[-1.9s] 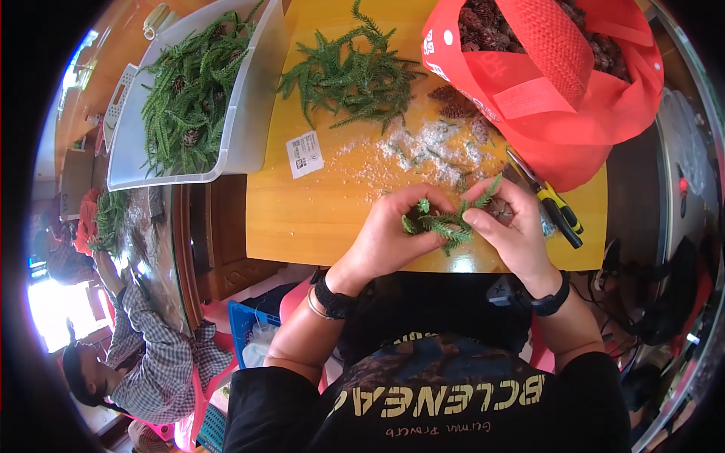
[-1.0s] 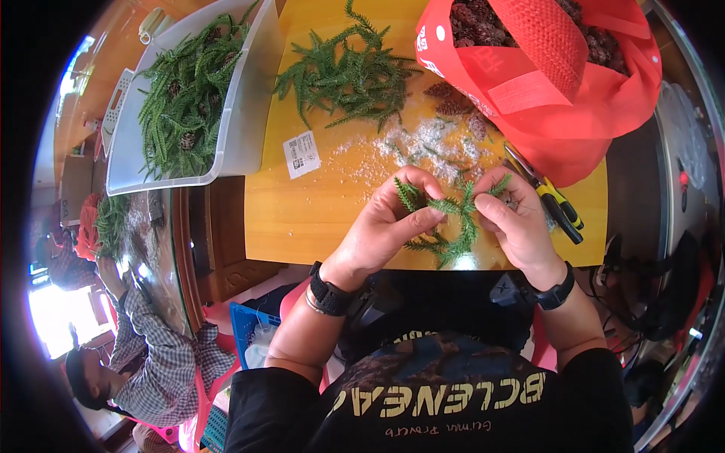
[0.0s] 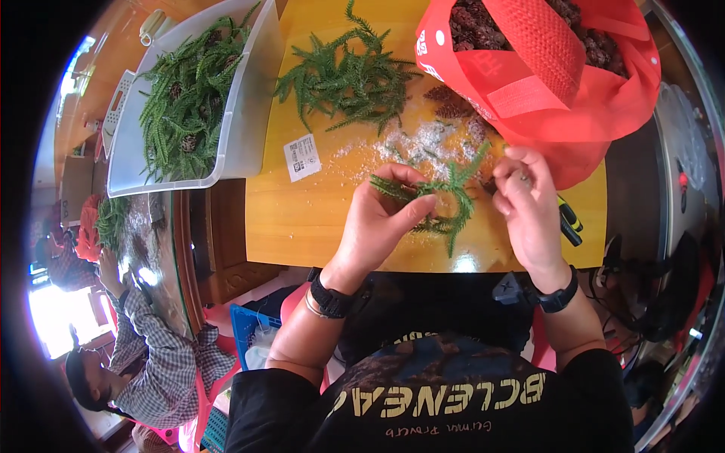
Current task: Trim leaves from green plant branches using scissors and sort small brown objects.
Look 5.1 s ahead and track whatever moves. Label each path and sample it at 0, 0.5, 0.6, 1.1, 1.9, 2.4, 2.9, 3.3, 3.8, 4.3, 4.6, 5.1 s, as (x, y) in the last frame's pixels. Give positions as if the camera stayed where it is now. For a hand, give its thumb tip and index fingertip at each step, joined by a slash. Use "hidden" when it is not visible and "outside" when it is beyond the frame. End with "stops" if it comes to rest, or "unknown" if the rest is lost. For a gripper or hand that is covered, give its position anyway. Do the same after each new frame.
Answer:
green pine sprig ring: (444, 200) (434, 195) (436, 194) (443, 201) (437, 200) (439, 199) (442, 205) (441, 208) (449, 215) (446, 228) stops
small brown wired pine cone: (522, 179) (466, 223) (466, 221) (462, 208) (456, 203) (453, 206) (456, 214) (455, 212) hidden hidden hidden hidden
left hand: (431, 201)/(422, 184) (424, 193)/(416, 176) (425, 194)/(418, 178) (439, 206)/(432, 191) (437, 203)/(433, 190) (436, 202)/(434, 190) (441, 208)/(439, 196) (450, 221)/(440, 202) (451, 227)/(446, 212) (457, 238)/(454, 224) stops
right hand: (504, 178)/(503, 155) (465, 233)/(454, 197) (464, 227)/(457, 193) (461, 223)/(477, 197) (460, 219)/(472, 212) (456, 222)/(470, 213) (452, 226)/(472, 213) (454, 231)/(472, 218) (474, 221)/(483, 197) (473, 231)/(487, 220) (472, 231)/(495, 225) (470, 228)/(476, 212)

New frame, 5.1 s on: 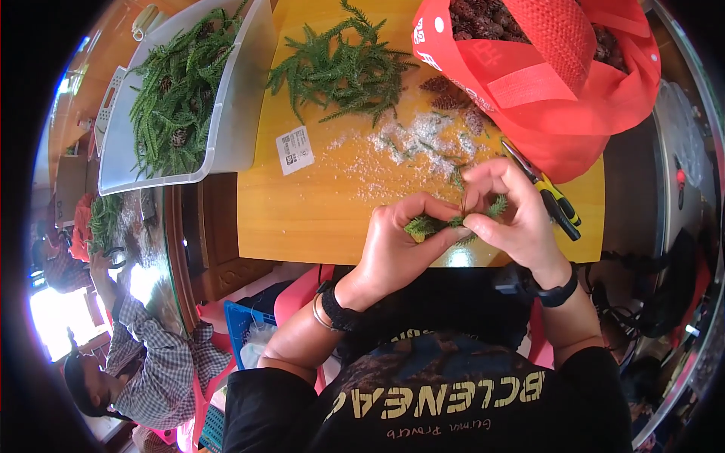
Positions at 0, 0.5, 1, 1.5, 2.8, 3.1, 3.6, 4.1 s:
green pine sprig ring: (442, 225) (444, 221) (443, 220) (445, 217) (448, 227) (441, 227) (466, 229) (464, 268)
left hand: (460, 231)/(451, 219) (461, 232)/(450, 216) (458, 228)/(447, 214) (452, 229)/(444, 210) (458, 234)/(453, 216) (455, 231)/(451, 214) (459, 239)/(454, 220) (448, 272)/(440, 240)
right hand: (469, 221)/(475, 206) (470, 226)/(475, 213) (471, 216)/(468, 207) (477, 213)/(472, 204) (475, 220)/(480, 214) (474, 219)/(475, 218) (499, 231)/(508, 184) (548, 229)/(557, 198)

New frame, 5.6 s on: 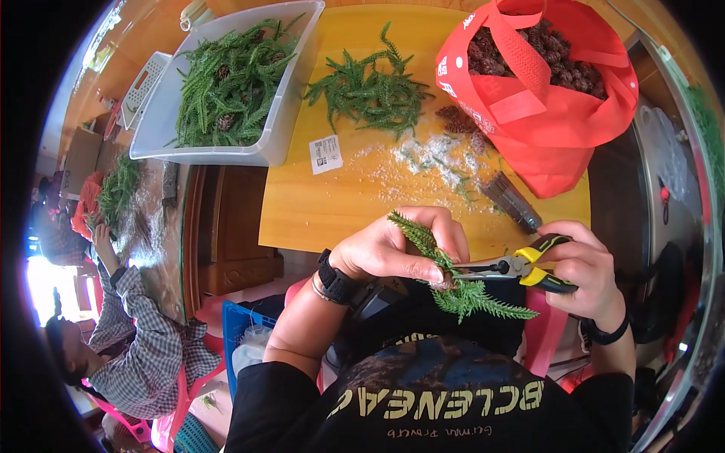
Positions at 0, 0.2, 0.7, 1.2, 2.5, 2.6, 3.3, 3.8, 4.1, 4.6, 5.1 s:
green pine sprig ring: (455, 285) (455, 282) (456, 274) (460, 243) (420, 167) (415, 169) (443, 252) (445, 263) (451, 263) (461, 293) (470, 279)
small brown wired pine cone: (443, 280) (443, 278) (441, 273) hidden hidden hidden (427, 252) (437, 263) (444, 272) (455, 287) (458, 286)
yellow and black pliers: (523, 266) (526, 264) (528, 263) (538, 247) (513, 240) (514, 243) (502, 178) (506, 172) stops
left hand: (443, 281)/(445, 259) (443, 277)/(445, 256) (448, 271)/(445, 252) (461, 240)/(448, 224) (423, 173)/(416, 167) (418, 174)/(408, 165) (432, 243)/(433, 227) (445, 252)/(445, 237) (450, 259)/(446, 244) (465, 278)/(468, 258) (471, 275)/(466, 255)
right hand: (546, 282)/(558, 274) (546, 281)/(559, 274) (546, 286)/(559, 275) (557, 278)/(569, 271) (534, 285)/(532, 263) (534, 291)/(529, 268) (515, 207)/(524, 193) (458, 243)/(461, 231) (473, 248)/(470, 220) (499, 268)/(495, 260) (496, 262)/(505, 252)

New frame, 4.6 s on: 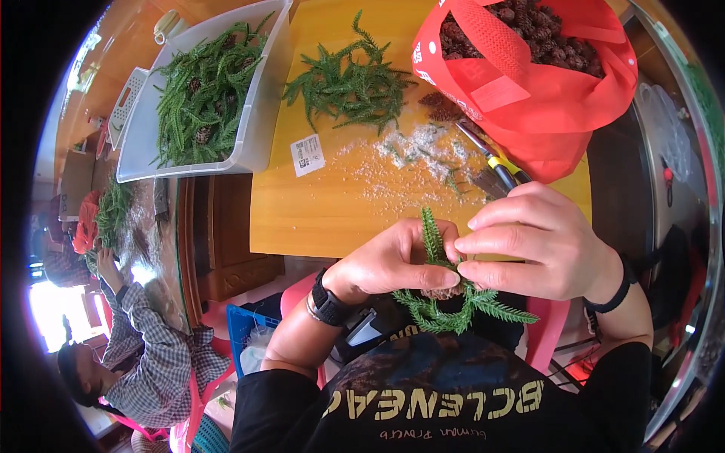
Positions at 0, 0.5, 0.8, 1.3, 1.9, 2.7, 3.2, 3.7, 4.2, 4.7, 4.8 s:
green pine sprig ring: (447, 298) (457, 283) (458, 282) (453, 293) (455, 289) (469, 279) (473, 285) (465, 304) (476, 289) (477, 289) (483, 278)
small brown wired pine cone: (442, 291) (445, 289) (447, 288) (451, 287) (450, 284) hidden hidden (459, 300) hidden hidden hidden
left hand: (453, 281)/(456, 259) (459, 278)/(453, 257) (456, 277)/(451, 259) (464, 273)/(461, 253) (466, 268)/(459, 249) (466, 275)/(459, 255) (475, 277)/(469, 260) (473, 289)/(465, 271) (476, 286)/(467, 267) (471, 284)/(469, 266) (470, 276)/(476, 267)
right hand: (488, 271)/(481, 264) (484, 264)/(492, 254) (500, 260)/(501, 247) (502, 261)/(494, 257) (509, 263)/(501, 255) (515, 265)/(522, 248) (519, 262)/(524, 258) (522, 274)/(524, 267) (529, 276)/(540, 261) (526, 271)/(537, 265) (523, 272)/(537, 258)

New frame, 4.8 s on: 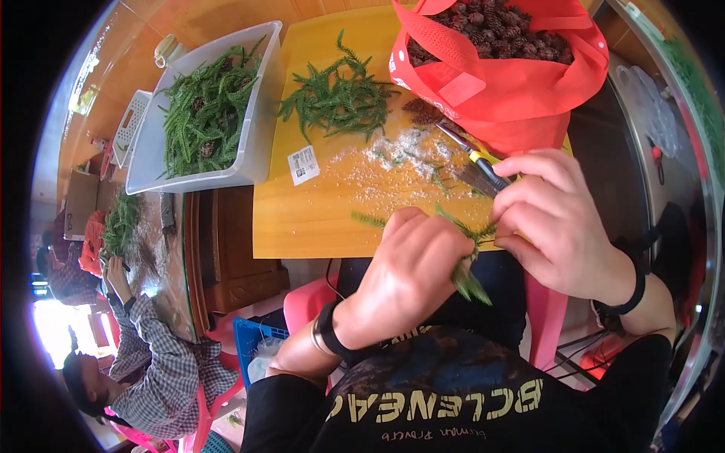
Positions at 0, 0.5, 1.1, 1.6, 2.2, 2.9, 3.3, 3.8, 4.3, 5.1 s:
green pine sprig ring: (467, 258) (458, 280) (462, 259) (453, 255) (419, 218) (410, 212) (394, 207) (397, 211) (401, 217) (398, 221)
yellow and black pliers: (477, 154) (477, 154) (477, 154) (477, 154) (474, 155) (476, 156) (455, 193) (444, 193) (440, 202) (440, 201)
left hand: (456, 259)/(459, 247) (461, 272)/(452, 252) (456, 259)/(449, 244) (448, 251)/(440, 238) (419, 223)/(411, 208) (408, 210)/(407, 192) (401, 206)/(394, 184) (405, 208)/(389, 185) (405, 215)/(387, 182) (407, 213)/(395, 170)
right hand: (505, 250)/(516, 233) (508, 253)/(510, 240) (510, 243)/(516, 224) (530, 193)/(527, 186) (488, 178)/(489, 151) (487, 182)/(499, 170) (474, 220)/(482, 205) (460, 220)/(468, 207) (464, 222)/(466, 212) (466, 226)/(469, 214)

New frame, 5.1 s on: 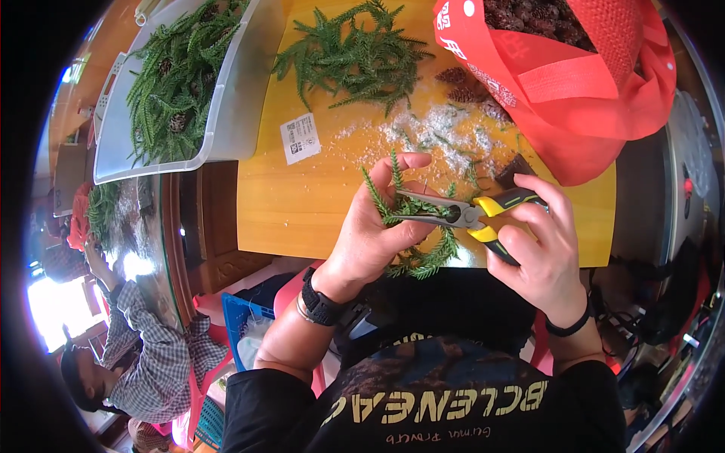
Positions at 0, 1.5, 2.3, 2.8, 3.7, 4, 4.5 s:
green pine sprig ring: (421, 233) (422, 243) (429, 251) (428, 253) (429, 244) stops
yellow and black pliers: (480, 219) (487, 219) (497, 231) (495, 233) (550, 214) (550, 225) (530, 191)
left hand: (435, 226)/(423, 161) (439, 232)/(423, 168) (449, 245)/(434, 183) (448, 249)/(433, 180) (447, 243)/(435, 187) (449, 244)/(435, 206) (450, 246)/(438, 209)
right hand: (500, 244)/(510, 236) (514, 232)/(525, 231) (521, 244)/(532, 239) (517, 245)/(528, 243) (544, 241)/(562, 233) (534, 249)/(540, 229) (508, 228)/(536, 221)

